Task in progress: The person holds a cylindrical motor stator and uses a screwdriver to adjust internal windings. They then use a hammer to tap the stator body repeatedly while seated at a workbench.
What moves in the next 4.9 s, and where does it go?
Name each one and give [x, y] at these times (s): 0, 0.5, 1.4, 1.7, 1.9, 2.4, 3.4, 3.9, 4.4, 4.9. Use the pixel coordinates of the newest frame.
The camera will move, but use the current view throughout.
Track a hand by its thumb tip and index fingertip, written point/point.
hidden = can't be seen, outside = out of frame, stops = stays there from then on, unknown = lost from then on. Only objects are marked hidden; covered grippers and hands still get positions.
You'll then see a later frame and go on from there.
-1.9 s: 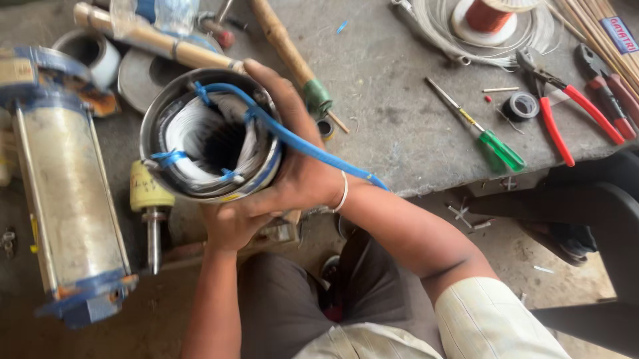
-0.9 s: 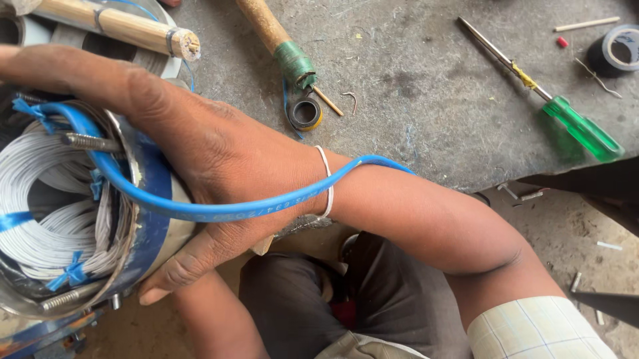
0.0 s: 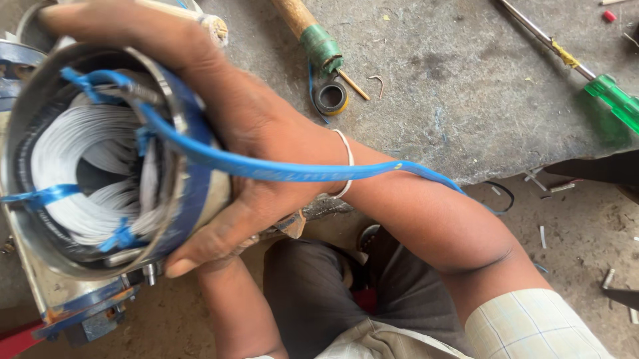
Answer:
cylindrical motor stator with blue cable: [125, 165] [137, 168] [117, 178] [120, 179] [122, 180] [150, 162] [161, 166] [158, 171] [144, 177] [150, 186]
left hand: [227, 239]/[178, 175] [210, 245]/[141, 181] [222, 245]/[160, 179] [223, 245]/[160, 178] [227, 243]/[164, 173] [229, 241]/[170, 162] [245, 232]/[211, 171] [168, 242]/[196, 167] [241, 235]/[197, 178] [239, 232]/[194, 177]
right hand: [200, 268]/[109, 60] [192, 277]/[84, 104] [183, 281]/[63, 124] [180, 283]/[73, 107] [190, 285]/[77, 74] [255, 244]/[209, 87] [266, 228]/[223, 102] [239, 239]/[127, 72] [237, 232]/[51, 130] [227, 263]/[36, 152]

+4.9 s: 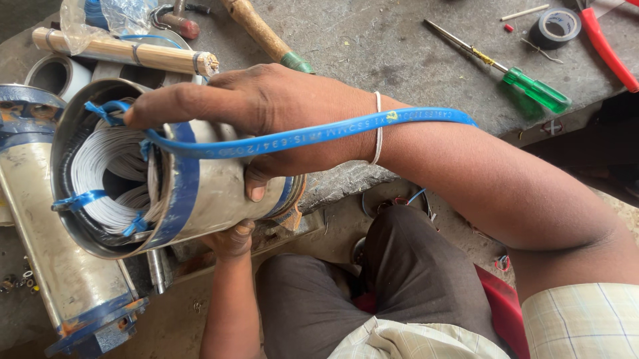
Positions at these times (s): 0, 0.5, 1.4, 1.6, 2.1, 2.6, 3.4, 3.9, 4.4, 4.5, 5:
cylindrical motor stator with blue cable: [178, 175] [176, 169] [176, 155] [165, 174] [163, 176] [176, 164] [162, 172] [157, 177] stops
green-handled screwdriver: [500, 68] [500, 68] [500, 68] [500, 68] [500, 68] [500, 68] [350, 250] [336, 258] [310, 262] [306, 262] [383, 282]
left hand: [246, 224]/[201, 183] [245, 228]/[190, 196] [255, 220]/[180, 198] [243, 225]/[202, 178] [248, 228]/[190, 192] [247, 228]/[159, 220] [223, 228]/[154, 210] [220, 230]/[152, 205] [209, 230]/[144, 208] [210, 231]/[146, 206] [210, 234]/[152, 199]
right hand: [253, 210]/[142, 114] [253, 213]/[222, 110] [269, 231]/[229, 104] [267, 235]/[218, 106] [255, 262]/[200, 119] [419, 205]/[490, 138] [367, 284]/[355, 264] [349, 286]/[335, 265] [323, 289]/[307, 263] [319, 290]/[305, 264] [376, 319]/[372, 298]

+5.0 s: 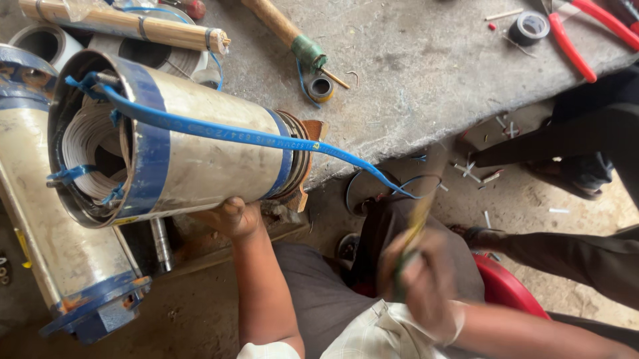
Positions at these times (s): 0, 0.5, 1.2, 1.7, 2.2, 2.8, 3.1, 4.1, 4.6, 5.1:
cylindrical motor stator with blue cable: [180, 145] [180, 136] [211, 115] [223, 99] [225, 100] [237, 96] [250, 89] [240, 93] [248, 88] [246, 80]
green-handled screwdriver: [414, 234] [449, 54] stops
left hand: [235, 201]/[172, 168] [244, 196]/[181, 174] [254, 196]/[227, 139] [259, 188]/[209, 137] [244, 182]/[179, 139] [305, 178]/[207, 129] [300, 180]/[202, 123] [305, 165]/[197, 130] [307, 162]/[197, 124] [309, 162]/[200, 116]
right hand: [414, 265]/[406, 249] [325, 111]/[289, 49] [319, 144]/[260, 72] [316, 140]/[262, 57] [303, 157]/[269, 58] [299, 155]/[273, 60] [301, 159]/[285, 60] [304, 163]/[288, 51] [305, 151]/[284, 46] [311, 151]/outside

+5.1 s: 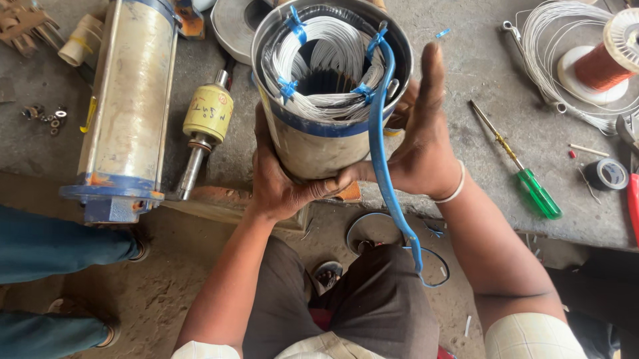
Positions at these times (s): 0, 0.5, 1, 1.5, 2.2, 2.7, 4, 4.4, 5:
cylindrical motor stator with blue cable: [327, 90] [323, 93] [320, 94] [316, 98] [332, 102] [327, 100] [335, 88] [337, 88] [330, 90]
left hand: [338, 189]/[269, 96] [332, 186]/[263, 100] [329, 189]/[264, 100] [325, 189]/[266, 102] [328, 198]/[269, 102] [328, 196]/[268, 103] [275, 66]/[348, 135] [293, 95]/[363, 133] [321, 162]/[354, 155]
right hand: [346, 181]/[446, 41] [340, 179]/[388, 73] [339, 176]/[397, 65] [351, 172]/[408, 58] [354, 202]/[350, 119] [354, 199]/[351, 117] [348, 194]/[362, 92] [357, 192]/[365, 101] [351, 183]/[372, 82]

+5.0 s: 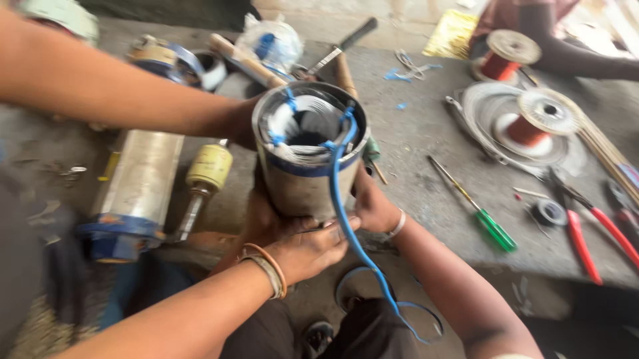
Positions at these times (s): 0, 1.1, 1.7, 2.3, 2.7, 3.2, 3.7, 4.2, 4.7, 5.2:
cylindrical motor stator with blue cable: [312, 148] [315, 139] [311, 144] [313, 151] [313, 148] [311, 151] [310, 149] [310, 150] [311, 157] [319, 172]
left hand: [305, 208]/[334, 201] [311, 135]/[365, 142] [302, 127]/[363, 162] [315, 130]/[356, 165] [306, 131]/[363, 168] [342, 191]/[340, 148] [322, 137]/[321, 157] [318, 145]/[333, 153] [306, 183]/[331, 182] [343, 189]/[347, 186]
right hand: [331, 223]/[345, 141] [330, 234]/[343, 162] [341, 203]/[360, 145] [335, 205]/[355, 148] [336, 220]/[394, 156] [326, 228]/[379, 162] [339, 205]/[351, 141] [338, 208]/[356, 156] [324, 251]/[345, 231] [337, 250]/[354, 234]

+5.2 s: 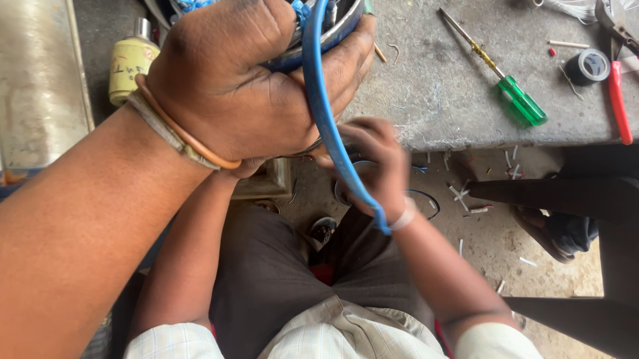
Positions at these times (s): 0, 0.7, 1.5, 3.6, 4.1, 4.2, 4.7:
cylindrical motor stator with blue cable: [290, 45] [312, 66] [310, 92] [337, 117] [318, 128] [314, 130] [294, 140]
green-handled screwdriver: [497, 71] [482, 106] [466, 71] [402, 157] [383, 157] stops
left hand: [331, 60]/[336, 58] [294, 58]/[289, 30] [237, 106]/[282, 87] [361, 115]/[355, 106] unknown
right hand: [331, 150]/[350, 127] [442, 112]/[435, 104] [399, 120]/[375, 98] [389, 99]/[408, 111] [363, 90]/[378, 104] [362, 95]/[366, 107] [370, 105]/[367, 103]

